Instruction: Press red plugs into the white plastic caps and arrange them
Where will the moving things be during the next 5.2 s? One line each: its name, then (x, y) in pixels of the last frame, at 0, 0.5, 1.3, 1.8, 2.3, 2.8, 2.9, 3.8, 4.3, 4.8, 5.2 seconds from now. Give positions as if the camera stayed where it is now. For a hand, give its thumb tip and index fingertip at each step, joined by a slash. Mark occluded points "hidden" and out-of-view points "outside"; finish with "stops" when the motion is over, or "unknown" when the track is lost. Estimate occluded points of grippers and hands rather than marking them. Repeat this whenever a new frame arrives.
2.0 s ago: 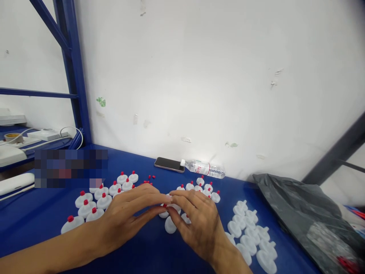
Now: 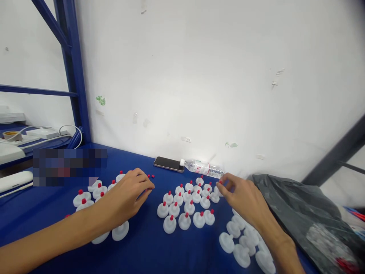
white plastic cap: (218, 190) (214, 197) stops
white plastic cap: hidden hidden (224, 181) (187, 194) (173, 208) (173, 209) (172, 210) (163, 212) (168, 203) (199, 200) (199, 204)
small red plug: (221, 183) (217, 192) stops
small red plug: hidden hidden hidden (162, 194) (165, 207) (164, 206) (162, 211) (167, 210) (170, 209) (197, 191) (198, 195)
left hand: (148, 186)/(155, 191) (145, 187)/(150, 193) (148, 187)/(154, 193) (157, 194)/(164, 194) (162, 208)/(167, 208) (161, 209)/(165, 210) (162, 214)/(163, 211) (164, 229)/(178, 201) (164, 209)/(173, 192) (146, 182)/(147, 187) (140, 184)/(143, 189)
right hand: (219, 184)/(220, 187) (233, 185)/(232, 190) (232, 179)/(228, 182) (180, 196)/(182, 190) (166, 207)/(166, 204) (168, 205)/(165, 203) (168, 206)/(165, 204) (167, 217)/(158, 217) (173, 206)/(169, 202) (202, 191)/(202, 194) (201, 199)/(198, 201)

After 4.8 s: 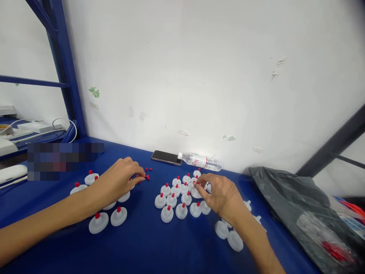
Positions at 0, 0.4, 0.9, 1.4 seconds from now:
white plastic cap: (231, 203) (231, 203) (231, 203) (232, 184)
small red plug: (194, 183) (195, 187) (197, 192) (197, 192)
left hand: (143, 175)/(145, 180) (138, 177)/(141, 182) (137, 180)/(139, 185) (147, 175)/(150, 178)
right hand: (199, 184)/(199, 186) (198, 190)/(196, 192) (231, 173)/(230, 179) (235, 180)/(236, 188)

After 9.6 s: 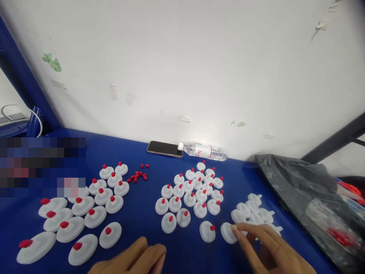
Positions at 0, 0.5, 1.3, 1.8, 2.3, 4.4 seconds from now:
white plastic cap: hidden hidden (196, 168) (178, 172) (174, 173) (202, 165)
small red plug: hidden hidden (156, 165) (159, 168) (164, 172) hidden

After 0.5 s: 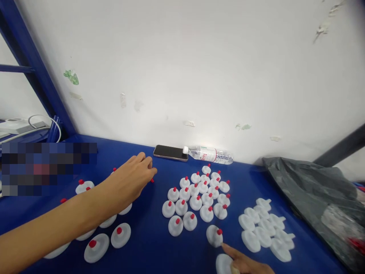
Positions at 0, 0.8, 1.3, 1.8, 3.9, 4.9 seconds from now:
white plastic cap: hidden (200, 171) (183, 174) (179, 176) (206, 169) (206, 169)
small red plug: hidden (162, 168) (165, 171) (169, 174) hidden (209, 164)
left hand: (143, 177)/(151, 177) (158, 168)/(160, 172) (161, 169)/(170, 167) (164, 174)/(174, 170) (173, 182)/(173, 186) (164, 167)/(159, 169)

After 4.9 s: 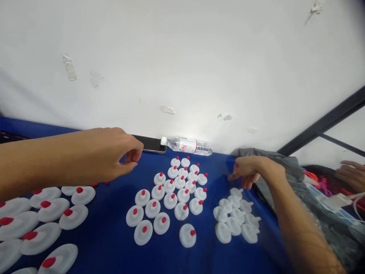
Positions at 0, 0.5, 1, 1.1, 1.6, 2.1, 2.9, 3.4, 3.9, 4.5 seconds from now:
white plastic cap: (236, 193) (229, 172) (172, 145) (171, 147) (169, 149) (168, 142) (166, 144) (144, 181) stops
small red plug: hidden hidden (155, 152) (158, 154) (157, 152) (158, 147) (149, 163) (143, 176) stops
left hand: (132, 165)/(125, 168) (133, 169)/(137, 173) (150, 155)/(155, 157) (152, 155)/(157, 157) (156, 154)/(160, 153) (158, 148)/(158, 150) (155, 142)/(145, 158) unknown
right hand: (228, 176)/(237, 176) (226, 173)/(222, 173) (169, 143)/(179, 150) (166, 144)/(179, 152) (163, 146)/(178, 155) (162, 143)/(173, 148) (152, 156)/(159, 139) (176, 144)/(175, 149) (203, 142)/(201, 147) (241, 198)/(235, 195)

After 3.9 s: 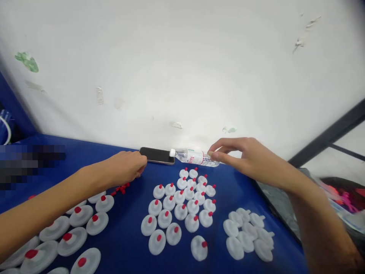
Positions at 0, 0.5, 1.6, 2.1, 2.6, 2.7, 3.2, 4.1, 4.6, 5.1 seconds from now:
white plastic cap: hidden (257, 220) (188, 194) (191, 188) (191, 186) (192, 188) (195, 189) (195, 196) (196, 195) (159, 180)
small red plug: hidden hidden hidden hidden (186, 178) (187, 181) (186, 182) hidden hidden (160, 174)
left hand: (135, 171)/(138, 175) (146, 161)/(145, 166) (174, 189)/(179, 195) (191, 181)/(195, 185) (188, 179)/(198, 179) (190, 182)/(199, 185) (189, 182)/(194, 182) (170, 193)/(175, 205) (188, 186)/(181, 202) (154, 169)/(160, 174)
right hand: (211, 154)/(210, 159) (252, 210)/(246, 207) (194, 183)/(202, 193) (200, 176)/(204, 185) (185, 195)/(188, 180) (186, 194)/(187, 181) (189, 194)/(191, 177) (193, 202)/(205, 170) (192, 200)/(196, 173) (211, 178)/(204, 168)

